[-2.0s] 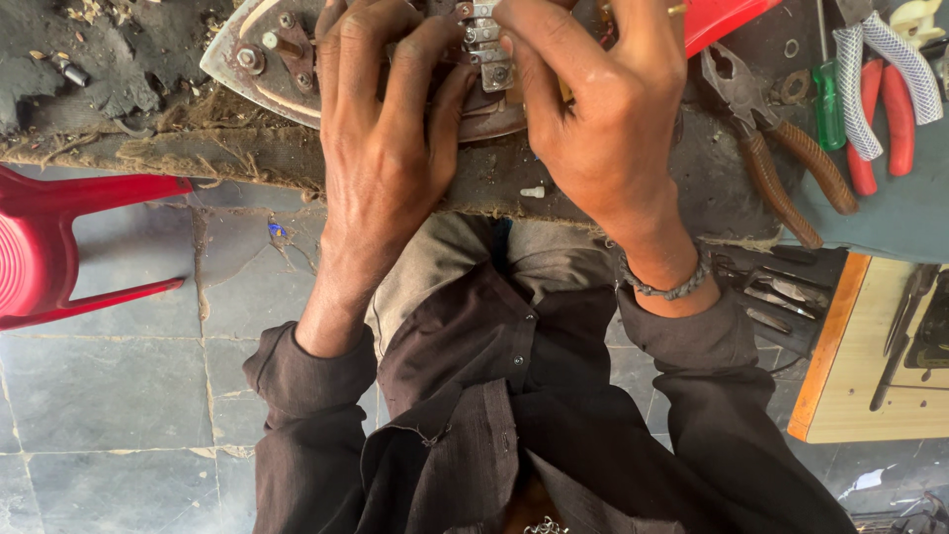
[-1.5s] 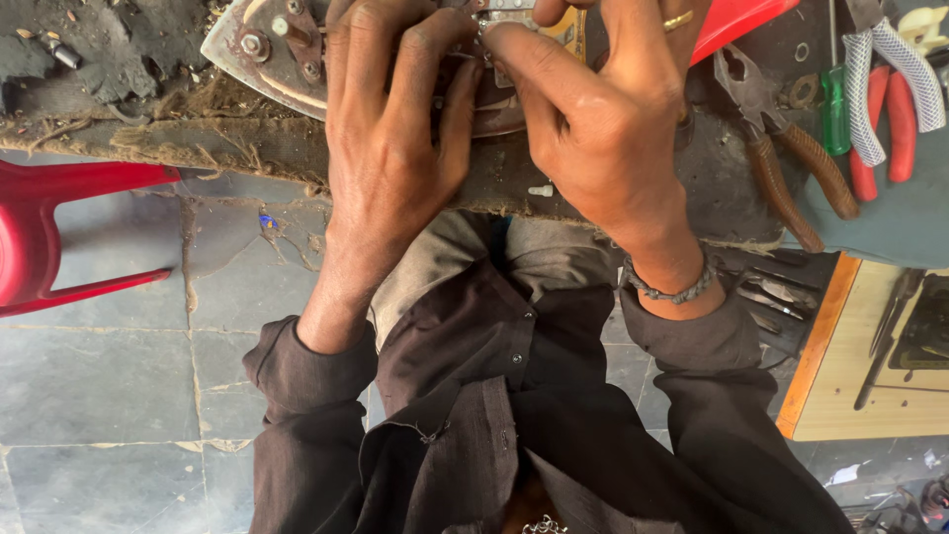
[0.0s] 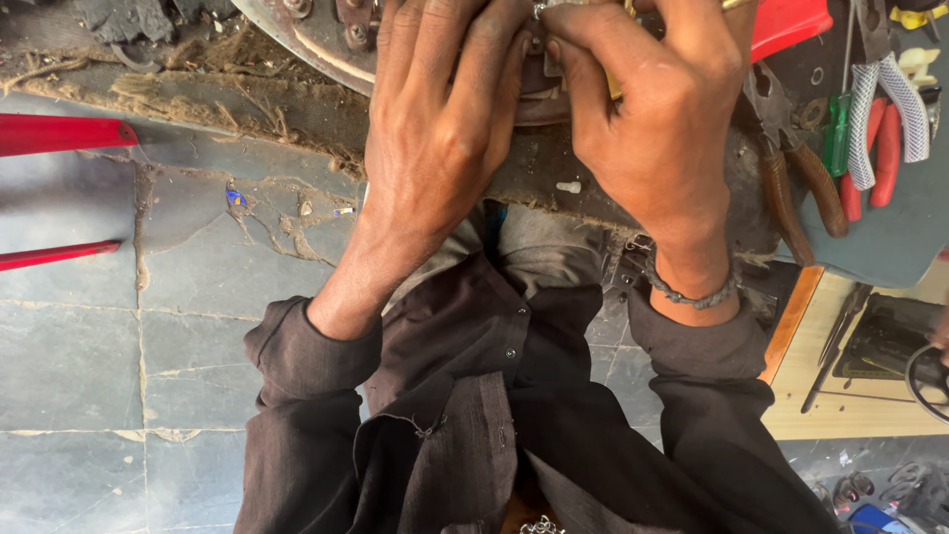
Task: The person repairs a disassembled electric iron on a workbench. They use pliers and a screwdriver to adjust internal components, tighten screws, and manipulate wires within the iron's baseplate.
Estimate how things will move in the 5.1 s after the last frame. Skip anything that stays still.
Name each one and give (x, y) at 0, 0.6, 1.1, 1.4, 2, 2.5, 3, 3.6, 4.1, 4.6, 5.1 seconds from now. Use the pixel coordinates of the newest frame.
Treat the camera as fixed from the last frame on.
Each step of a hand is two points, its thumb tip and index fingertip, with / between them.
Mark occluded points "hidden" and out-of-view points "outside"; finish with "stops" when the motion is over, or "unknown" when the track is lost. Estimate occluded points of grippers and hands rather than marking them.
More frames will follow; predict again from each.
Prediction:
metal thermostat and terminal assembly: (543, 9) (543, 12) hidden hidden hidden (541, 17) (538, 20) (569, 39) (563, 25) (573, 19) (573, 19)
left hand: (508, 47)/outside (516, 46)/outside (509, 49)/(518, 3) (507, 57)/(522, 9) (506, 64)/(521, 13) (511, 74)/outside (507, 82)/outside (509, 83)/(557, 2) (533, 71)/(557, 11) (580, 141)/(613, 132) (591, 147)/(603, 131)
right hand: (582, 50)/(563, 29) (571, 55)/(561, 30) (577, 71)/(561, 53) (575, 65)/(565, 36) (570, 47)/(574, 26) (568, 66)/(594, 44) (598, 46)/(613, 52) (587, 79)/(631, 66) (765, 174)/(781, 168) (736, 150)/(753, 144) (757, 156)/(769, 147)

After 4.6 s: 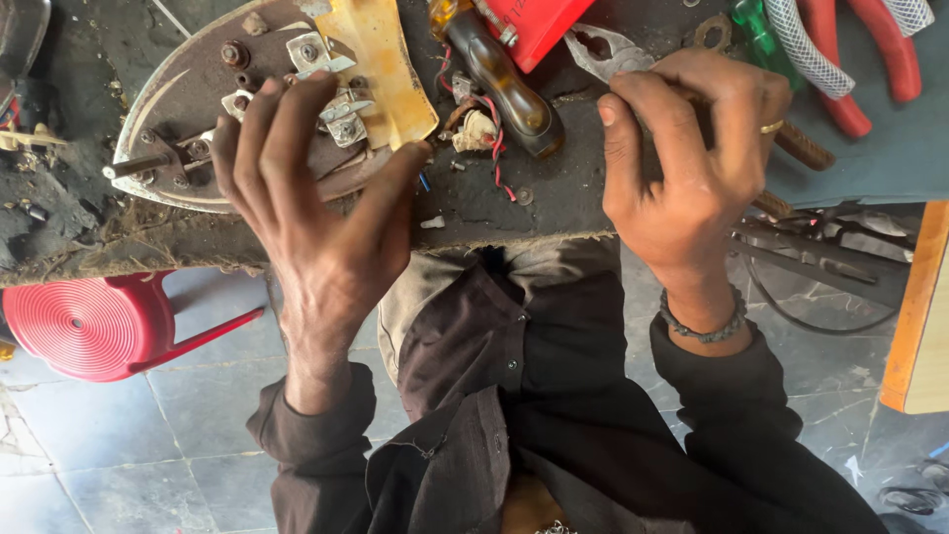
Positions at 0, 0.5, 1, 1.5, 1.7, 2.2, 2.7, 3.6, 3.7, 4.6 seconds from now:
left hand: (406, 175)/(419, 159) (421, 175)/(436, 149) (412, 168)/(433, 144) (396, 161)/(404, 168) (403, 162)/(416, 162) (252, 139)/(281, 112) (232, 84)/(245, 63) (246, 87)/(268, 66) (254, 86)/(269, 67) (244, 98)/(255, 74)
right hand: (606, 95)/(616, 82) (636, 92)/(642, 75) (641, 85)/(652, 75) (720, 103)/(720, 72) (717, 104)/(713, 75) (630, 100)/(621, 79) (627, 103)/(609, 80) stops

